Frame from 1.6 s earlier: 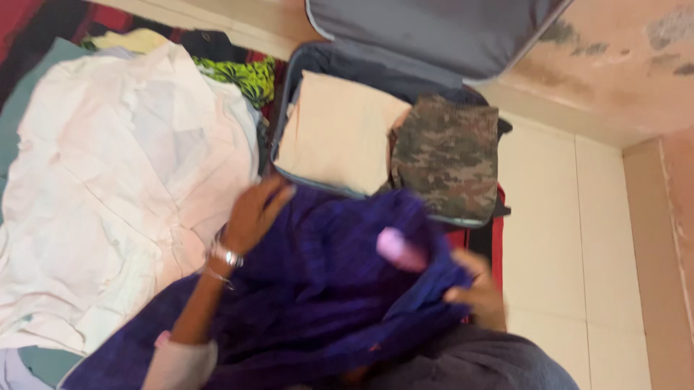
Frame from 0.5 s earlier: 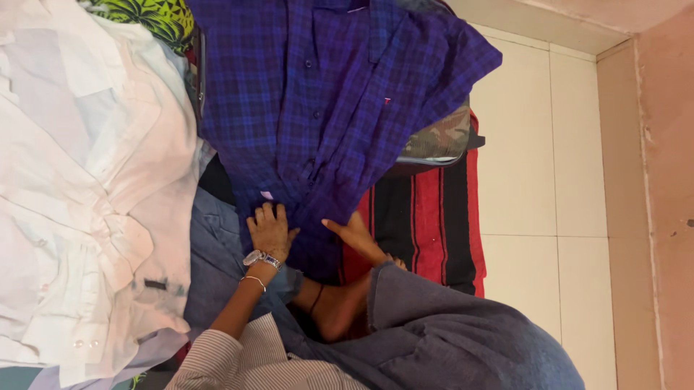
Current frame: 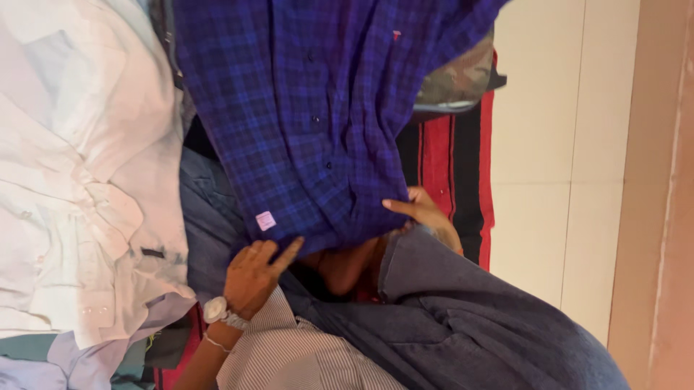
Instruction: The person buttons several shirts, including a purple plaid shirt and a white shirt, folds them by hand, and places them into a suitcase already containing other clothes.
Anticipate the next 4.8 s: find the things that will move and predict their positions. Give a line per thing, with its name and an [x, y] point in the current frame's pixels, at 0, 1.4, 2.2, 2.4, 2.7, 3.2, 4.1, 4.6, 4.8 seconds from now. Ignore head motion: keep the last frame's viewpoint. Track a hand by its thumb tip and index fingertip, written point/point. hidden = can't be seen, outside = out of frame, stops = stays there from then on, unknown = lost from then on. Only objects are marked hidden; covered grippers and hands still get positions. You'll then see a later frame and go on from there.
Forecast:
purple plaid shirt: [314, 97] [312, 128] [313, 128] [313, 130] [312, 130] [313, 128] [314, 124] [317, 111] [321, 110]
left hand: [275, 260]/[295, 238] [331, 185]/[325, 185] [357, 193]/[356, 181] [369, 196]/[363, 182] [364, 189]/[361, 184] [375, 209]/[371, 192] [347, 165]/[340, 161] [336, 189]/[333, 188] [350, 198]/[347, 195]
right hand: [385, 203]/[384, 203] [382, 189]/[385, 181] [396, 175]/[400, 170] [387, 181]/[390, 174] [380, 185]/[383, 182] [377, 195]/[373, 193] [367, 206]/[372, 205] [416, 180]/[419, 179] [383, 192]/[388, 191]

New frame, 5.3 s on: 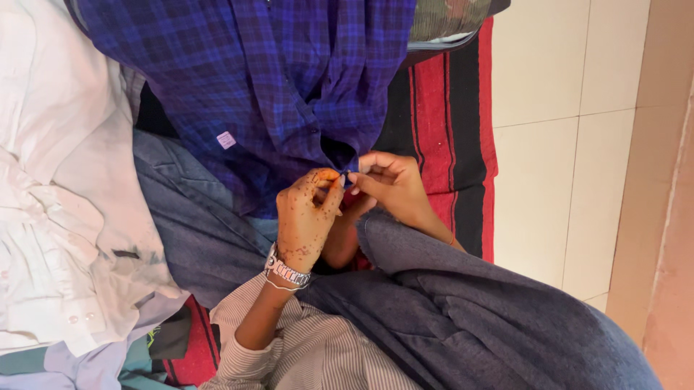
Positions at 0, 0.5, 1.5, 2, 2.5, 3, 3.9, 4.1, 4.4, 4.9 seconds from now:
purple plaid shirt: [276, 70] [275, 73] [275, 68] [278, 67] [276, 69] [280, 72] [276, 50] stops
left hand: [342, 182]/[339, 174] [336, 174]/[332, 168] [339, 173]/[339, 176] [339, 175]/[339, 180] [338, 202]/[335, 207] [341, 209]/[334, 212] [303, 123]/[296, 118] [307, 117]/[298, 117] [302, 103]/[292, 106] [305, 120]/[300, 119]
right hand: [354, 178]/[350, 172] [356, 171]/[345, 166] [347, 182]/[348, 176] [354, 172]/[351, 173] [335, 172]/[334, 159] [330, 173]/[342, 144] [338, 162]/[338, 156] [338, 164]/[340, 160] [332, 178]/[348, 175] [345, 156]/[343, 157]

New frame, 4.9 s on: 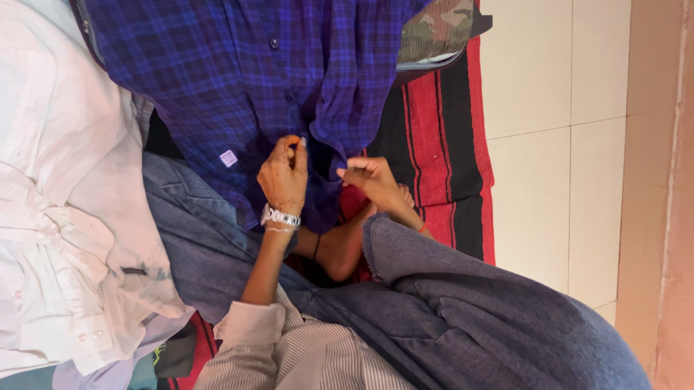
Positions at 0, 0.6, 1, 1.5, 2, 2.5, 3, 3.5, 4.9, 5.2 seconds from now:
left hand: [300, 141]/[296, 141] [332, 173]/[326, 170] [332, 176]/[328, 171] [333, 175]/[329, 170] [332, 176]/[329, 169] [333, 177]/[327, 171] [329, 170]/[330, 175] [326, 169]/[325, 176] [317, 183]/[314, 188] [310, 182]/[306, 187]
right hand: [340, 173]/[338, 174] [355, 170]/[350, 157] [359, 164]/[358, 152] [353, 168]/[349, 156] [344, 174]/[345, 157] [338, 176]/[339, 164] [335, 180]/[337, 166] [334, 181]/[336, 167] [308, 141]/[319, 119] [321, 135]/[318, 132]

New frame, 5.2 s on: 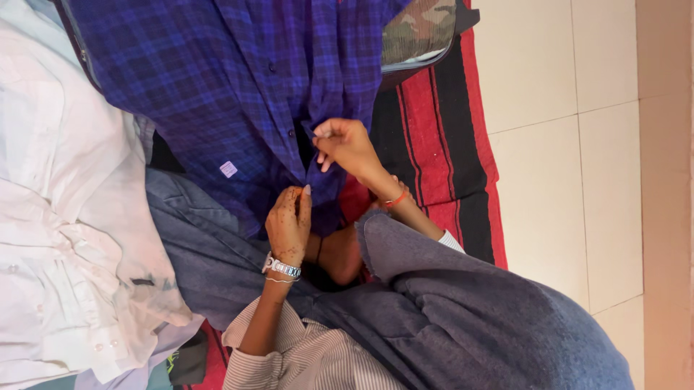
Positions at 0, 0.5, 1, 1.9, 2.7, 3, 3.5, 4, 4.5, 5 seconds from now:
purple plaid shirt: [264, 87] [266, 78] [262, 71] [264, 70] [264, 67] [265, 65] [266, 60] [267, 58] [264, 46] [262, 48]
left hand: [306, 188]/[303, 193] [297, 138]/[286, 126] [282, 120]/[274, 112] [310, 134]/[307, 131] [311, 134]/[307, 129] [315, 134]/[308, 130] [304, 133]/[302, 136] [303, 136]/[302, 142] [319, 144]/[311, 149] [301, 142]/[288, 151]
right hand: [316, 141]/[313, 138] [320, 144]/[315, 141] [320, 144]/[321, 145] [324, 135]/[342, 124] [326, 138]/[340, 122] [323, 138]/[346, 120] [314, 146]/[340, 136] [322, 136]/[344, 123] [345, 85]/[333, 67] [343, 90]/[345, 79]

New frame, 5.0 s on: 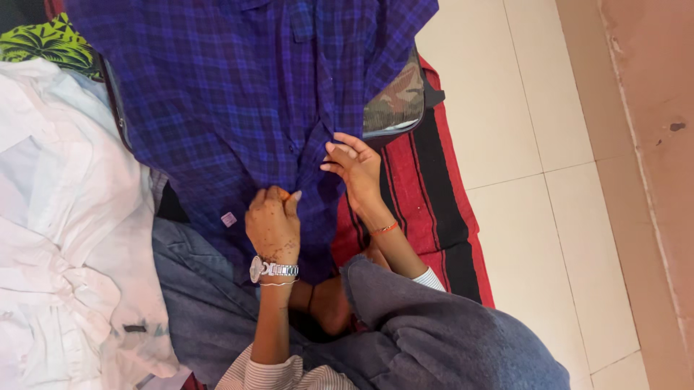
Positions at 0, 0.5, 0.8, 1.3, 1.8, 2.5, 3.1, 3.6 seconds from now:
left hand: [297, 190]/[286, 198] [298, 148]/[290, 139] [296, 152]/[291, 145] [298, 163]/[295, 158] [297, 164]/[294, 159] [296, 164]/[294, 157] [302, 163]/[297, 160] [293, 157]/[294, 160]
right hand: [333, 147]/[335, 138] [314, 159]/[319, 164] [314, 159]/[318, 161] [310, 160]/[310, 157] [313, 165]/[306, 158] [316, 168]/[311, 162] [306, 170]/[307, 165] [303, 171]/[306, 165]

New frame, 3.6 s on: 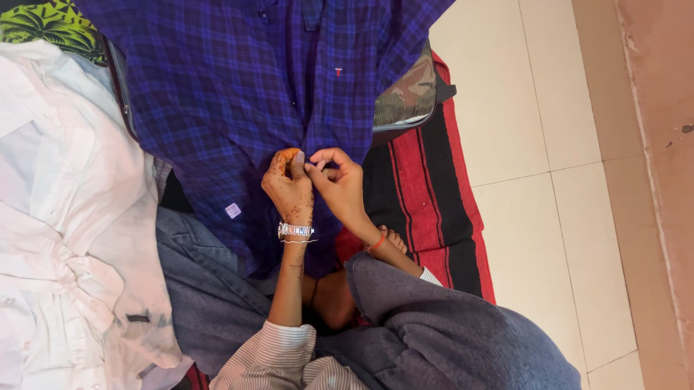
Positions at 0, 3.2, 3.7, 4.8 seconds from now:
right hand: [308, 166]/[311, 160] outside [311, 170]/[313, 161] [309, 170]/[311, 162]

